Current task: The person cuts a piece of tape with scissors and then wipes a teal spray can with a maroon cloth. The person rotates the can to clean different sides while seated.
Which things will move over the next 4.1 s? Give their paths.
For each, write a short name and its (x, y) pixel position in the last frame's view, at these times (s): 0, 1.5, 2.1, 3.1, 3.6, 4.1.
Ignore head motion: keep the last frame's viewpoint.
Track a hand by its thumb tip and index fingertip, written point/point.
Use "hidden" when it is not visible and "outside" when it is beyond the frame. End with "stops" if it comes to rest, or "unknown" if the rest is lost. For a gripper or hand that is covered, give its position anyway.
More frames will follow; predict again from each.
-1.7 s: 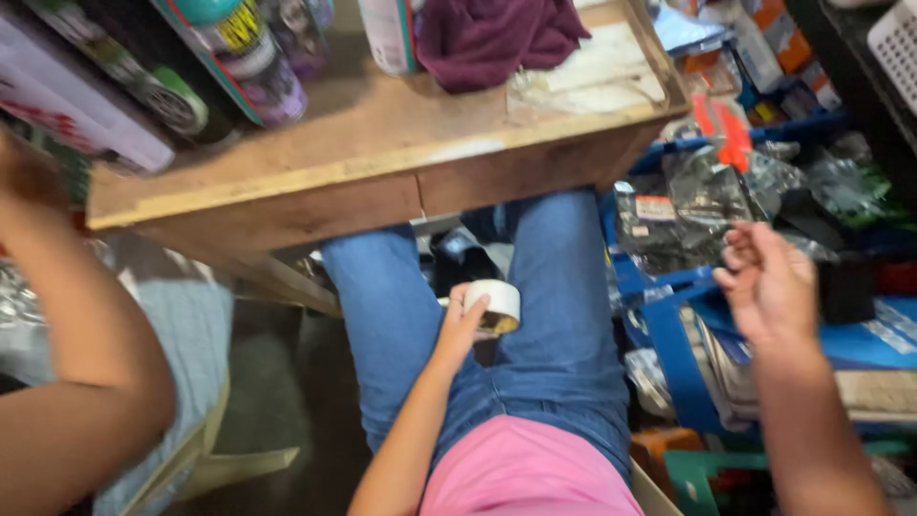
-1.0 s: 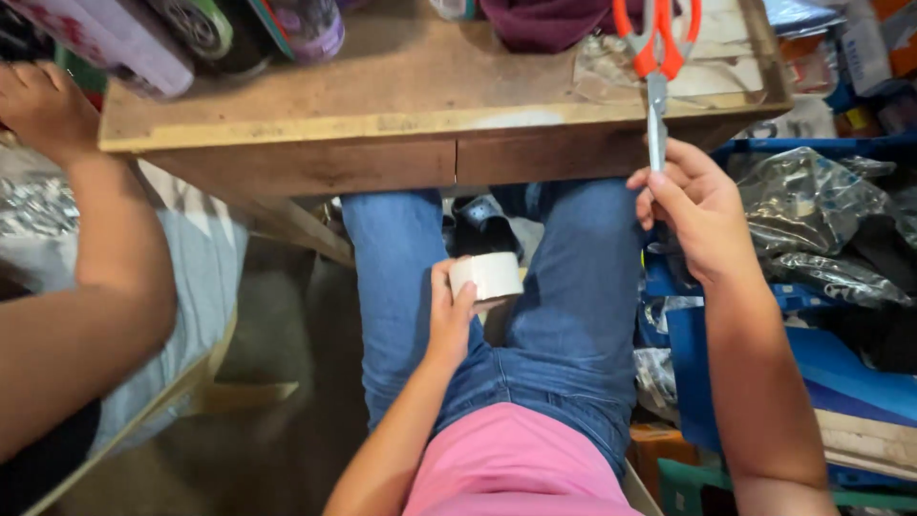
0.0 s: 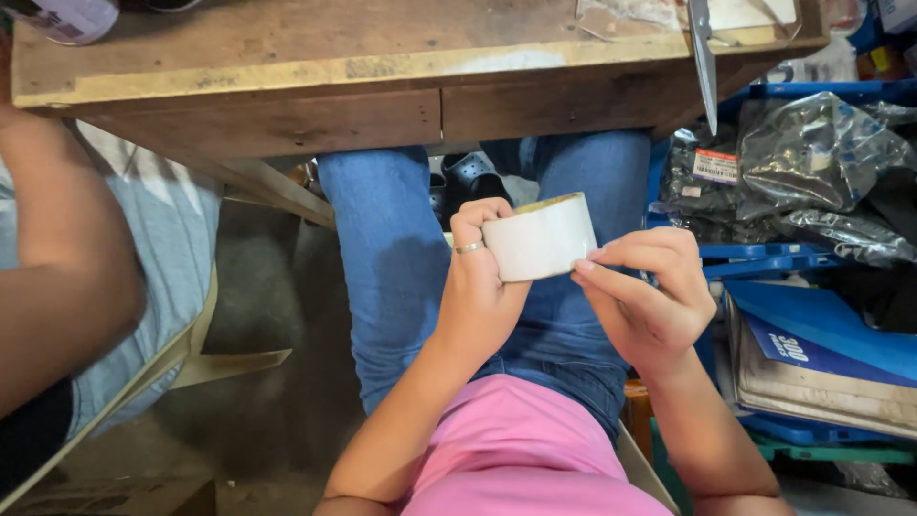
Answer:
roll of clear tape: (540, 238) (570, 230) (558, 252) (575, 256) (577, 288) (575, 291)
left hand: (526, 251)/(499, 234) (567, 288)/(532, 234) (538, 273)/(516, 220) (564, 312)/(550, 252) (539, 312)/(511, 266) (536, 316)/(507, 264)
right hand: (574, 260)/(576, 268) (581, 284)/(614, 265) (563, 314)/(624, 240) (613, 325)/(654, 262) (626, 326)/(622, 286) (620, 300)/(618, 303)

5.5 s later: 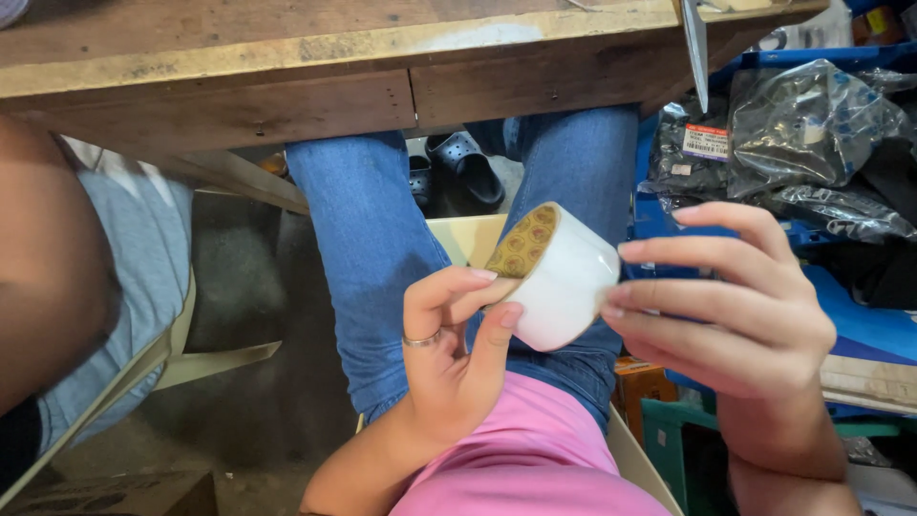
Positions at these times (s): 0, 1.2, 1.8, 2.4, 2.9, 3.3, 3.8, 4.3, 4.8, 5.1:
roll of clear tape: (553, 277) (541, 260) (546, 253) (556, 261) (537, 260) (536, 267) (578, 280) (566, 309) (551, 340) (535, 373)
left hand: (514, 316)/(478, 278) (518, 311)/(470, 308) (526, 298)/(484, 286) (558, 316)/(527, 299) (559, 296)/(551, 216) (565, 311)/(563, 233) (567, 338)/(538, 236) (570, 343)/(533, 237) (550, 377)/(600, 265) (525, 407)/(590, 287)
right hand: (600, 314)/(606, 315) (611, 282)/(610, 271) (602, 248)/(603, 253) (619, 237)/(614, 261) (586, 261)/(587, 243) (567, 264)/(589, 273) (657, 220)/(656, 212) (628, 236)/(629, 236) (628, 240)/(625, 241) (599, 261)/(604, 259)

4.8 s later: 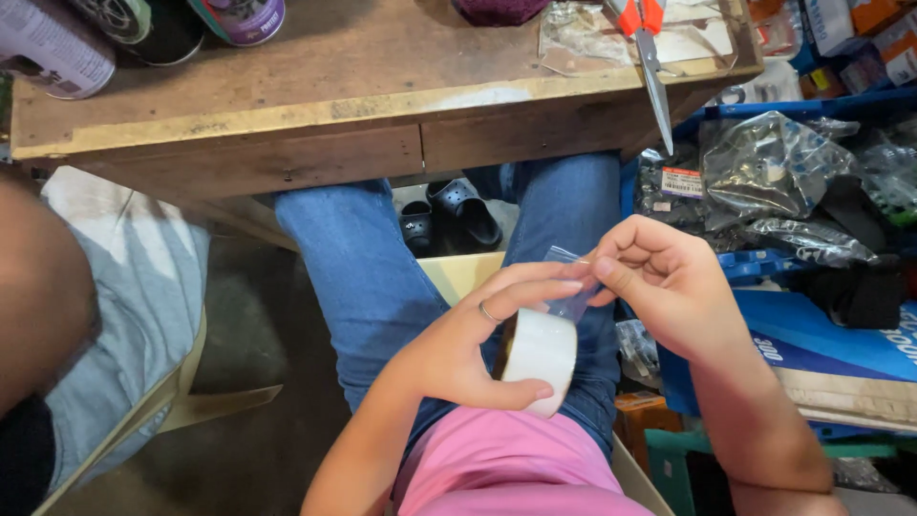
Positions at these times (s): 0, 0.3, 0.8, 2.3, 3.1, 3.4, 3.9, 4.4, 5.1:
roll of clear tape: (537, 360) (525, 403) (510, 441) hidden hidden hidden (412, 453) (401, 441) hidden
orange-handled scissors: (646, 47) (646, 47) (646, 47) (724, 51) (695, 298) (693, 300) (658, 308) (661, 312) (835, 224)
piece of clear tape: hidden hidden hidden hidden hidden hidden hidden (523, 256) (534, 238)
left hand: (538, 393)/(573, 288) (516, 422)/(566, 308) (505, 436)/(558, 306) (509, 361)/(499, 217) (517, 386)/(524, 237) (527, 382)/(527, 237) (531, 393)/(534, 248) (522, 390)/(525, 244) (533, 386)/(532, 236)
right hand: (600, 269)/(598, 269) (576, 287)/(580, 286) (686, 83)/(671, 59) (762, 100)/(775, 40) (775, 366)/(685, 274) (774, 351)/(687, 276) (726, 340)/(649, 288) (728, 335)/(645, 292) (836, 216)/(857, 230)

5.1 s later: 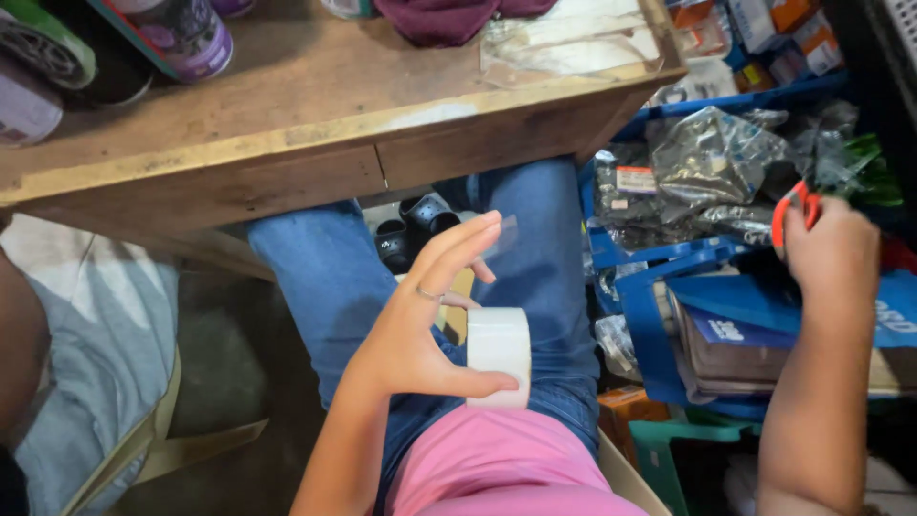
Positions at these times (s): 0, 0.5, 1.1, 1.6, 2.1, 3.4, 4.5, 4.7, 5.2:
roll of clear tape: (499, 355) (521, 372) (618, 241) (626, 228) (817, 176) (850, 161) stops
orange-handled scissors: (795, 211) (744, 206) (850, 191) stops
teal spray can: (348, 9) (348, 9) (348, 9) (348, 9) (348, 9) (348, 9) (348, 9) outside outside
piece of clear tape: (500, 236) (519, 244) (463, 247) (479, 254) (484, 262) (489, 294) (519, 130) (454, 46) (348, 15)
left hand: (510, 380)/(496, 235) (518, 384)/(514, 234) (493, 336)/(455, 238) (490, 341)/(472, 251) (489, 347)/(480, 261) (482, 351)/(495, 305) outside outside (394, 27)/outside
right hand: (795, 203)/(816, 215) (523, 418)/(505, 309) (614, 250)/(624, 228) (634, 237)/(630, 232) (807, 193)/(806, 188) (506, 268)/(480, 310) (544, 118)/(567, 105) (482, 41)/(524, 19) (365, 10)/outside

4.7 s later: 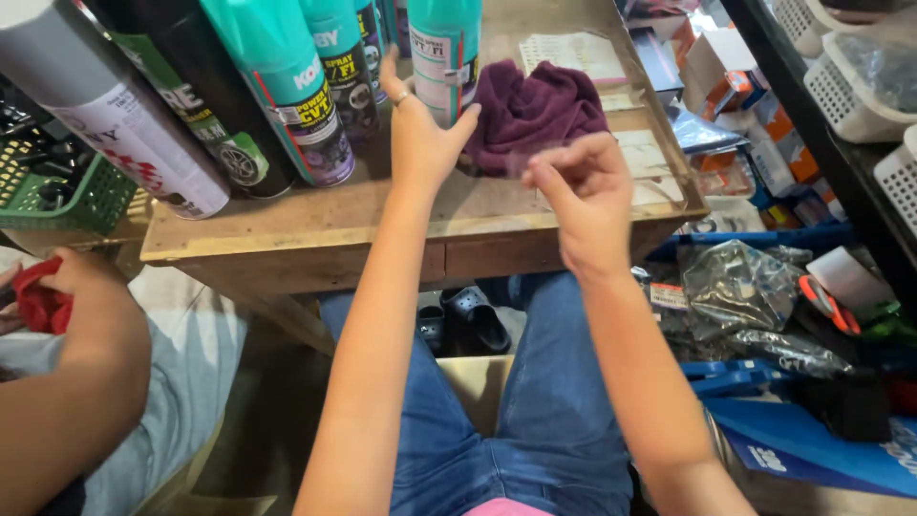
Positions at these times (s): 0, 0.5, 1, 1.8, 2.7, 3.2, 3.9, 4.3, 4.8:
teal spray can: (446, 57) (444, 80) (443, 86) (443, 86) (443, 86) (443, 86) (443, 79) (443, 76) (435, 85)
piece of clear tape: (516, 178) (443, 153) (445, 140) (453, 127) (454, 125) (450, 124) (450, 124) hidden hidden
left hand: (470, 112)/(386, 51) (469, 159)/(416, 92) (448, 147)/(428, 132) (439, 134)/(431, 134) (439, 136)/(431, 136) (440, 135)/(429, 136) (438, 131)/(370, 101) (424, 134)/(384, 93) (429, 124)/(409, 83)
right hand: (537, 176)/(568, 164) (455, 151)/(482, 141) (456, 136)/(487, 139) (470, 118)/(486, 127) (467, 122)/(486, 123) (463, 119)/(481, 122) (461, 123)/(491, 106) (467, 112)/(472, 77) (451, 119)/(462, 91)

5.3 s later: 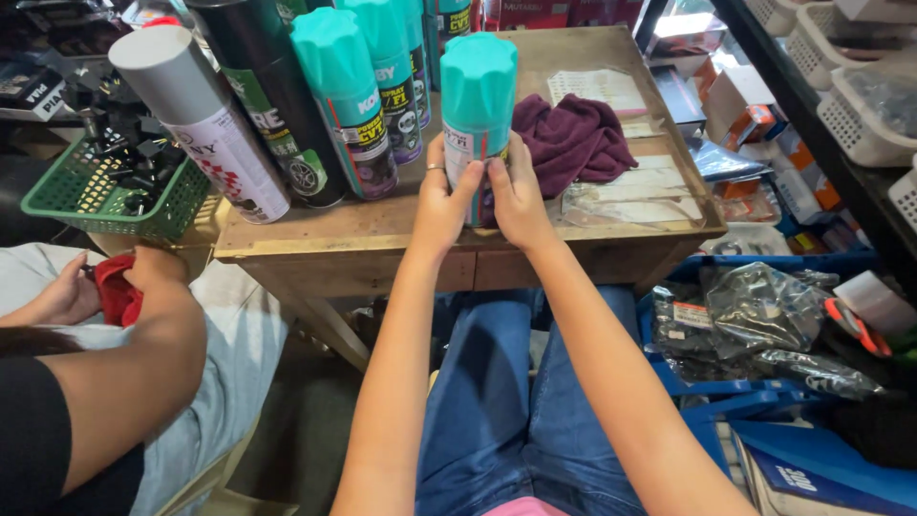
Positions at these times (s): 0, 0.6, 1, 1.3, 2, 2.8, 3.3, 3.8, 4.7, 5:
teal spray can: (477, 126) (501, 118) (494, 117) (489, 119) (504, 134) (507, 135) (504, 133) (490, 141) (502, 153) (495, 160)
left hand: (485, 161)/(462, 127) (508, 137)/(482, 136) (487, 115)/(473, 133) (463, 117)/(471, 135) (526, 113)/(489, 124) (512, 115)/(483, 132) (520, 153)/(485, 119) (510, 179)/(469, 120) (507, 197)/(477, 112) (502, 195)/(471, 125)
right hand: (493, 159)/(484, 125) (519, 141)/(497, 137) (509, 117)/(498, 116) (513, 120)/(498, 120) (521, 137)/(509, 144) (514, 109)/(508, 140) (521, 139)/(518, 99) (504, 176)/(499, 114) (520, 200)/(521, 112) (512, 199)/(514, 122)

